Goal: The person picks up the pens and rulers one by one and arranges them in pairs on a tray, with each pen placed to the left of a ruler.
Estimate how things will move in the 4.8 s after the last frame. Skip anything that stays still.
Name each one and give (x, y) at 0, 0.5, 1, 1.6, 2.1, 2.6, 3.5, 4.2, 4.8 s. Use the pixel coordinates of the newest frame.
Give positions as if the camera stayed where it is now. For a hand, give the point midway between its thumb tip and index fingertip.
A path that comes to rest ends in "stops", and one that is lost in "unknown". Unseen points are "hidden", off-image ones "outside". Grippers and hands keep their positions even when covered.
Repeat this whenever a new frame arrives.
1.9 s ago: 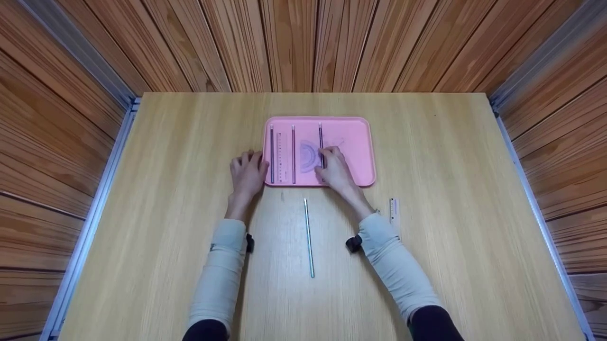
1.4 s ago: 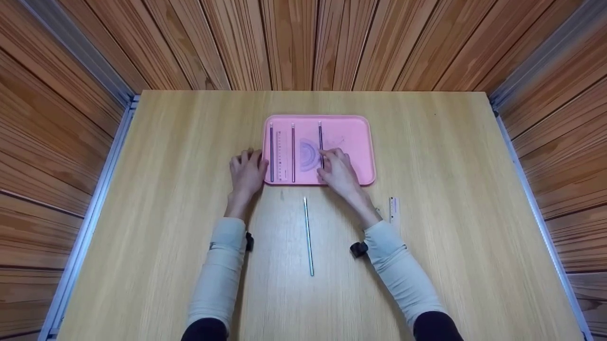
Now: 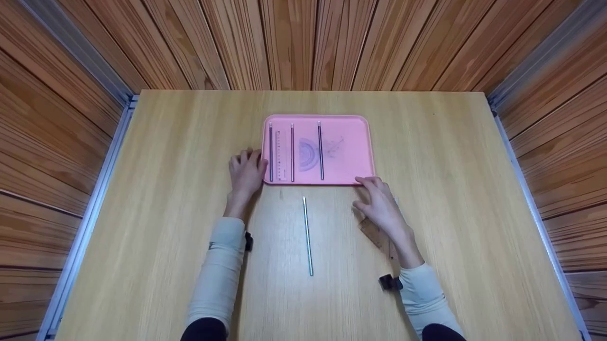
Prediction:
clear triangular set square: (372, 230) (372, 230) (372, 230) (367, 235) (360, 230) (360, 228) (354, 217) (344, 195) (345, 177)
right hand: (359, 191) (366, 202) (366, 213) (366, 214) (368, 207) (366, 207) (360, 195) (359, 177) (359, 159)

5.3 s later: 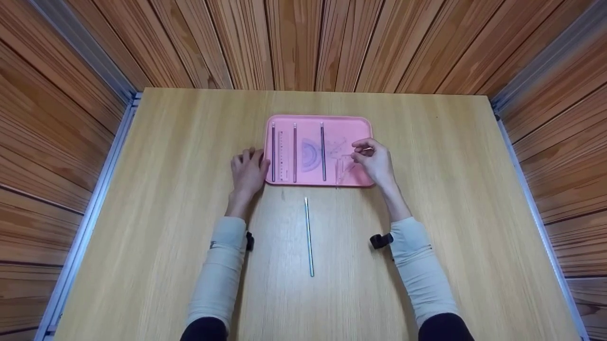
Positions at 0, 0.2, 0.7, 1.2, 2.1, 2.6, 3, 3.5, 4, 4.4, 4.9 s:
clear triangular set square: (344, 167) (342, 163) (338, 156) stops
right hand: (358, 151) (356, 148) (351, 142) (348, 143) (345, 147) (341, 150) (337, 157) (333, 167) (325, 181) (316, 196) (309, 212)

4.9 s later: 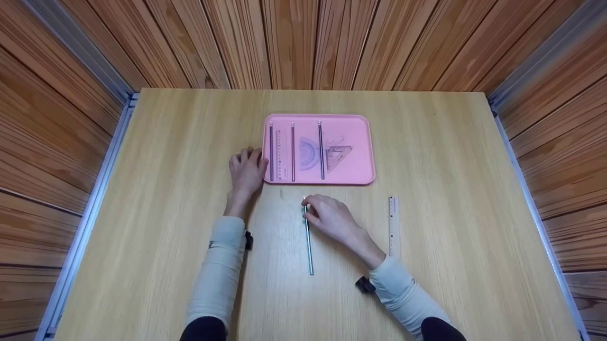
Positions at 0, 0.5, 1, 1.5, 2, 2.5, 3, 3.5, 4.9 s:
teal pencil: (308, 236) (308, 236) (307, 236) (308, 236) (310, 237) (311, 234) (316, 220) (330, 196) (353, 160)
right hand: (308, 211) (307, 224) (306, 233) (308, 233) (309, 232) (311, 229) (316, 216) (330, 191) (355, 154)

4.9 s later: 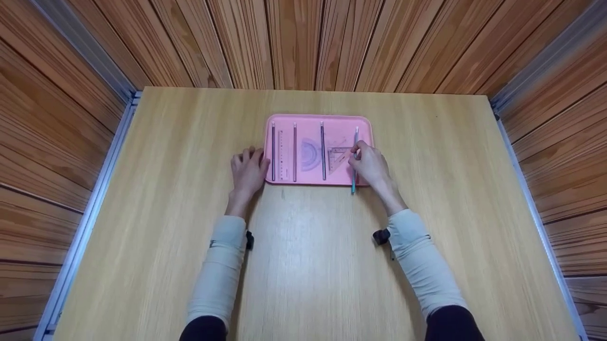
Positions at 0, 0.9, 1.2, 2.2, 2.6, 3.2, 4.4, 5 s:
right hand: (357, 156) (359, 150) (357, 150) (358, 149) (354, 155) (358, 156) (365, 160) (376, 175)

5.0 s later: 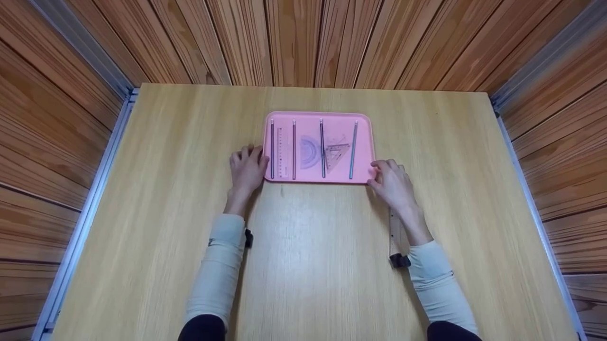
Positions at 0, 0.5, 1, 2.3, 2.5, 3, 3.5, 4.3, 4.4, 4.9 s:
translucent straight ruler: (394, 231) (394, 231) (394, 228) (399, 235) (398, 234) (394, 222) (390, 203) (377, 175) (376, 172) (370, 160)
right hand: (375, 173) (386, 190) (392, 201) (395, 202) (395, 201) (398, 196) (395, 181) (387, 154) (386, 152) (380, 143)

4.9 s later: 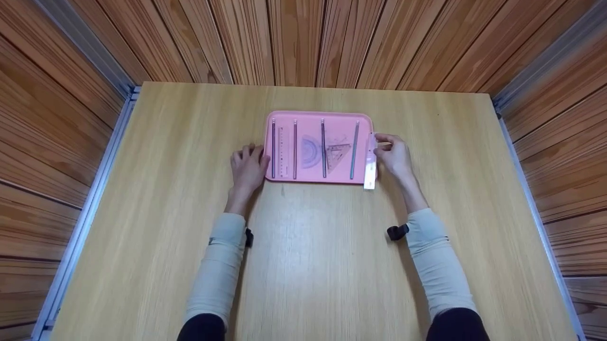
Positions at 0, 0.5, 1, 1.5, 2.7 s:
right hand: (381, 144) (375, 137) (371, 136) (367, 137) (365, 142)

